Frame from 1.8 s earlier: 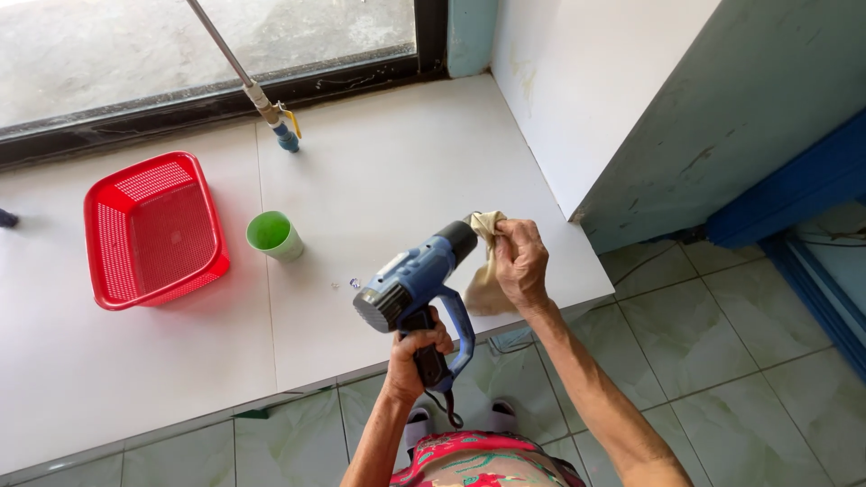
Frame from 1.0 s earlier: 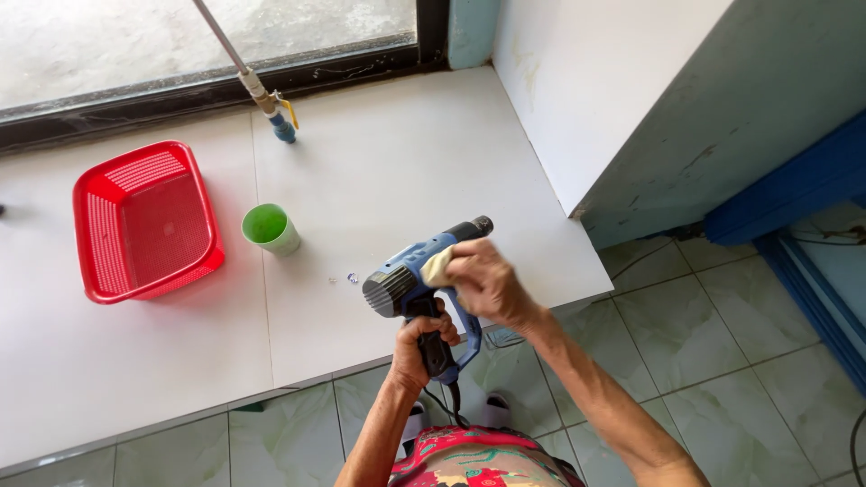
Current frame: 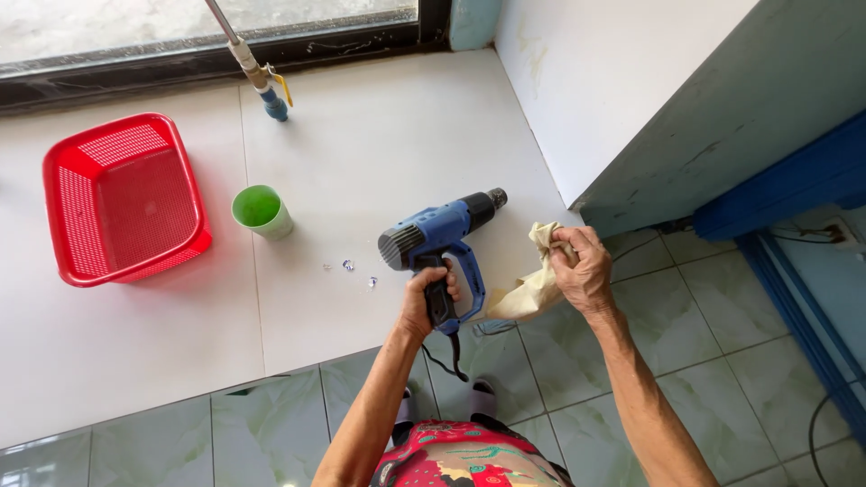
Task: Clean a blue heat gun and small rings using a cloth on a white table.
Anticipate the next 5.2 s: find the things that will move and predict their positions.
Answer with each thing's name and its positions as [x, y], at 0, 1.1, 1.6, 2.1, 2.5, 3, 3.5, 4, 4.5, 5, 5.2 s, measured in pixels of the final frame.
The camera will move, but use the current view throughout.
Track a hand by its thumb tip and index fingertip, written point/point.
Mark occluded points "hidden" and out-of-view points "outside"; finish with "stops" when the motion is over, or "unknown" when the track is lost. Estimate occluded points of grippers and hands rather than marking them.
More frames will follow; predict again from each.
blue heat gun: [440, 233] [444, 220] [450, 222] [452, 221] [447, 226] [449, 225] [450, 224] [444, 224] [434, 242] [432, 238] [422, 239]
cream cloth: [534, 277] [465, 275] [467, 251] [496, 335] [460, 318] [472, 299] [459, 300] [462, 341] [476, 313] [432, 297] [437, 298]
left hand: [440, 270]/[448, 265] [445, 246]/[425, 268] [449, 248]/[428, 272] [452, 254]/[430, 275] [447, 263]/[422, 273] [444, 257]/[420, 270] [449, 259]/[423, 272] [455, 272]/[418, 269] [431, 250]/[434, 267] [427, 246]/[433, 257] [422, 245]/[429, 257]
right hand: [555, 248]/[554, 236] [473, 283]/[471, 267] [476, 264]/[462, 253] [517, 299]/[504, 274] [476, 329]/[465, 306] [475, 316]/[469, 293] [465, 317]/[457, 300] [472, 315]/[483, 298] [482, 312]/[490, 298] [432, 308]/[426, 303] [439, 298]/[437, 291]

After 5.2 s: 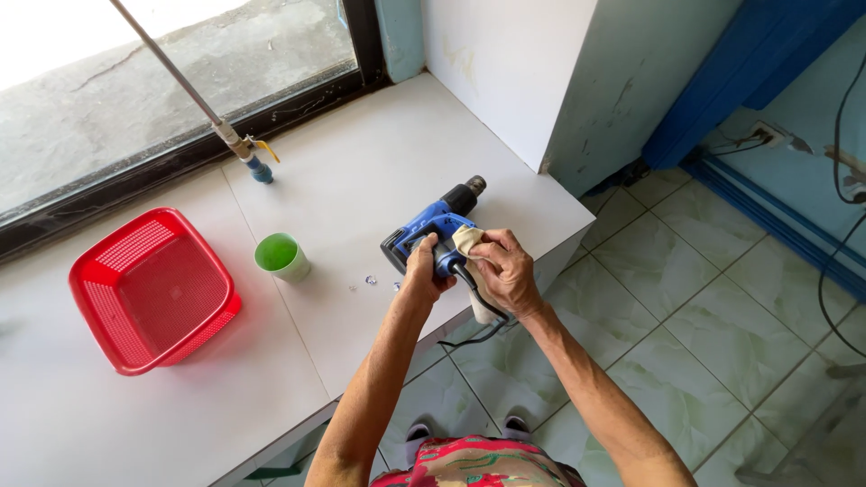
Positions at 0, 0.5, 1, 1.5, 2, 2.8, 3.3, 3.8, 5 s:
blue heat gun: [433, 230] [437, 232] [433, 230] [448, 241] [450, 233] [459, 224] stops
cream cloth: [472, 257] [473, 253] [475, 256] [473, 249] [502, 318] [452, 267] [457, 267] [449, 288] [494, 310]
left hand: [435, 234]/[443, 244] [431, 232]/[439, 240] [429, 236]/[438, 244] [436, 257]/[445, 262] [447, 259]/[444, 271] [442, 274]/[428, 256] [459, 303]/[428, 258] [457, 306]/[427, 257] [436, 282]/[435, 262]
right hand: [474, 258]/[472, 250] [472, 255]/[472, 243] [481, 231]/[479, 221] [482, 239]/[470, 226] [511, 292]/[498, 285] [456, 255]/[448, 246] [454, 249]/[446, 240] [461, 282]/[449, 284] [543, 291]/[522, 276]

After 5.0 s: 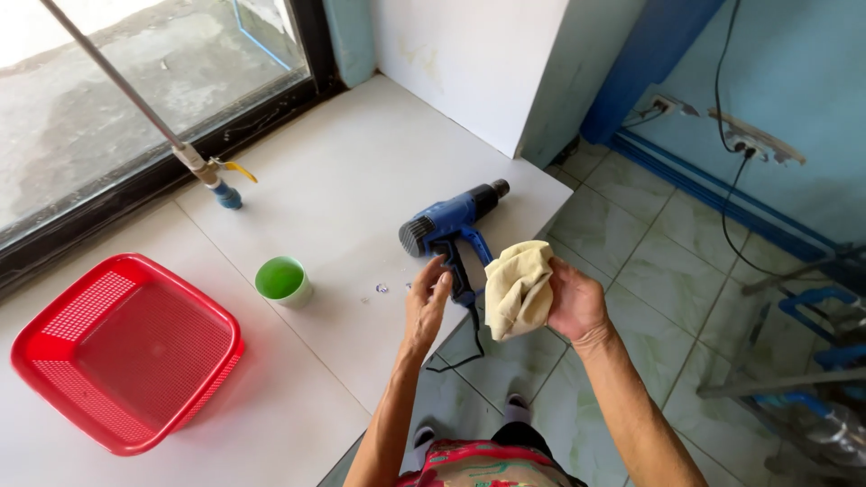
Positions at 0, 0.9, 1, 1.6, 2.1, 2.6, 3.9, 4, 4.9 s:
cream cloth: [517, 288] [560, 338] [579, 329] [491, 273] [449, 273] [449, 269] [493, 268] [516, 276] [470, 274]
left hand: [446, 277]/[434, 259] [579, 363]/[575, 355] [595, 386]/[592, 375] [424, 312]/[420, 306] [438, 308]/[433, 282] [439, 307]/[436, 285] [452, 312]/[451, 295] [469, 316]/[474, 298] [449, 295]/[455, 281]
right hand: [561, 259]/[534, 251] [554, 319]/[556, 308] [552, 315]/[553, 303] [491, 265]/[497, 262] [443, 249]/[452, 250] [437, 248]/[453, 252] [503, 251]/[502, 235] [531, 249]/[531, 237] [463, 241]/[476, 239]

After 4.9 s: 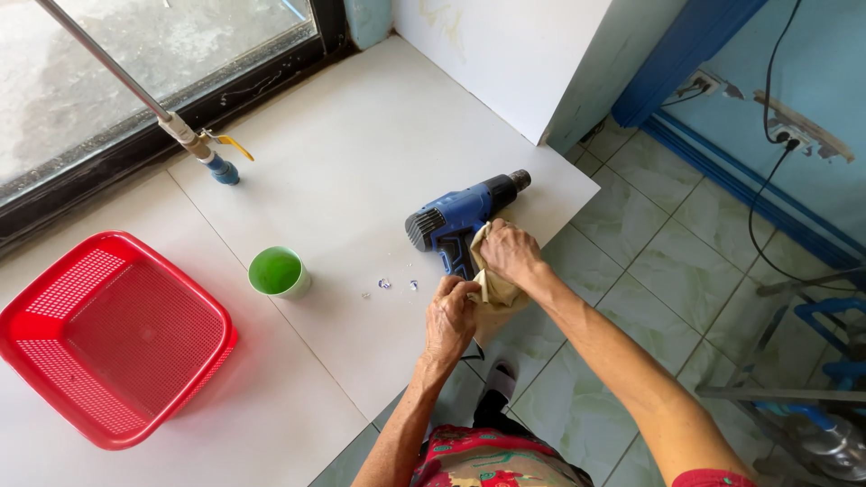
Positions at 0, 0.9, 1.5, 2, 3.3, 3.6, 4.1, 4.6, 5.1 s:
cream cloth: [492, 277] [508, 264] [502, 271] [489, 261] [494, 275] [494, 295] [542, 313] [599, 202] [488, 209]
left hand: [469, 302]/[477, 289] [472, 300]/[478, 286] [475, 301]/[476, 282] [469, 300]/[474, 285] [469, 297]/[475, 282] [470, 295]/[475, 281] [475, 303]/[475, 288] [481, 283]/[478, 259] [476, 280]/[450, 251]
right hand: [487, 237]/[501, 236] [524, 225]/[510, 230] [516, 267]/[513, 264] [478, 222]/[490, 224] [494, 249]/[500, 245] [500, 283]/[500, 283] [579, 273]/[551, 268] [629, 197]/[598, 171] [475, 183]/[474, 169]

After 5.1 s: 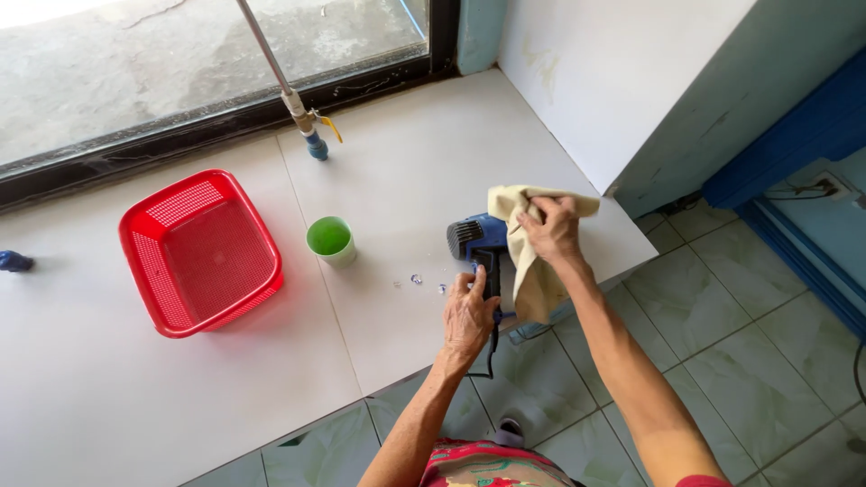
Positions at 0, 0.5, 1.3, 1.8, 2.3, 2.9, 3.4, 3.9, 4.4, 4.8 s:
blue heat gun: [490, 239] [476, 244] [504, 235] [508, 241] [496, 251] [481, 244] [497, 237] [482, 232] [479, 231] [487, 227]
cream cloth: [528, 241] [507, 231] [645, 326] [610, 327] [540, 237] [523, 288] [525, 275] [499, 190] [500, 201] [513, 214]
left hand: [497, 303]/[480, 268] [491, 303]/[479, 267] [506, 317]/[511, 303] [502, 259]/[500, 252] [499, 247]/[497, 238] [439, 237]/[465, 195] [484, 205]/[483, 182] [485, 195]/[478, 158] stops
right hand: [521, 213]/[526, 201] [490, 224]/[494, 231] [724, 322]/[702, 303] [664, 309]/[648, 296] [540, 251]/[544, 235] [508, 253]/[509, 242] [524, 257]/[531, 252] [492, 192]/[499, 180] [507, 186]/[506, 182] [513, 177]/[523, 181]

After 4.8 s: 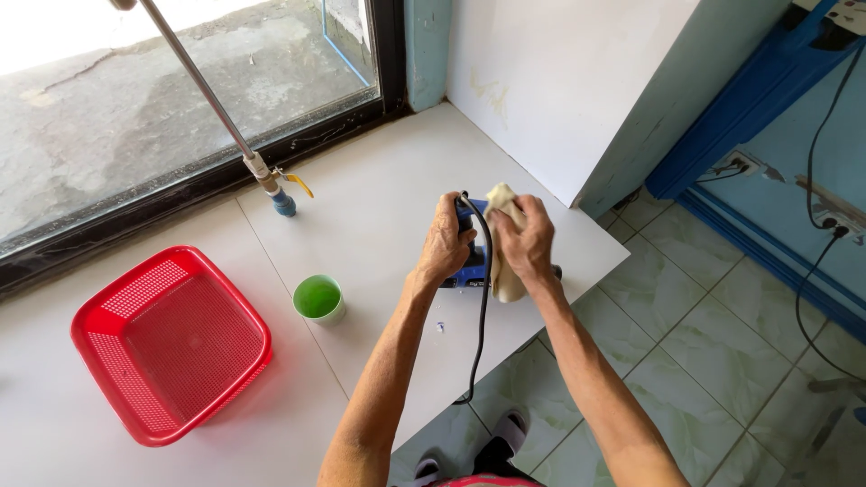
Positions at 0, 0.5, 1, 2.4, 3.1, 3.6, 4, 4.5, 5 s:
blue heat gun: [472, 257] [471, 257] [460, 254] [476, 250] [473, 254] [480, 257] [475, 257] [475, 254] [482, 241]
cream cloth: [502, 243] [501, 243] [484, 240] [496, 260] [495, 257] [499, 284] [485, 263] [483, 282] [477, 277]
left hand: [471, 232]/[458, 195] [471, 232]/[460, 198] [459, 232]/[450, 200] [470, 232]/[454, 201] [466, 232]/[448, 199] [467, 228]/[450, 199] [467, 231]/[446, 202] stops
right hand: [495, 209]/[505, 211] [514, 211]/[518, 217] [476, 199]/[479, 196] [502, 245]/[513, 254] [505, 252]/[504, 248] [504, 287]/[506, 272] [488, 281]/[477, 251] [485, 284]/[481, 261] [479, 276]/[478, 237]

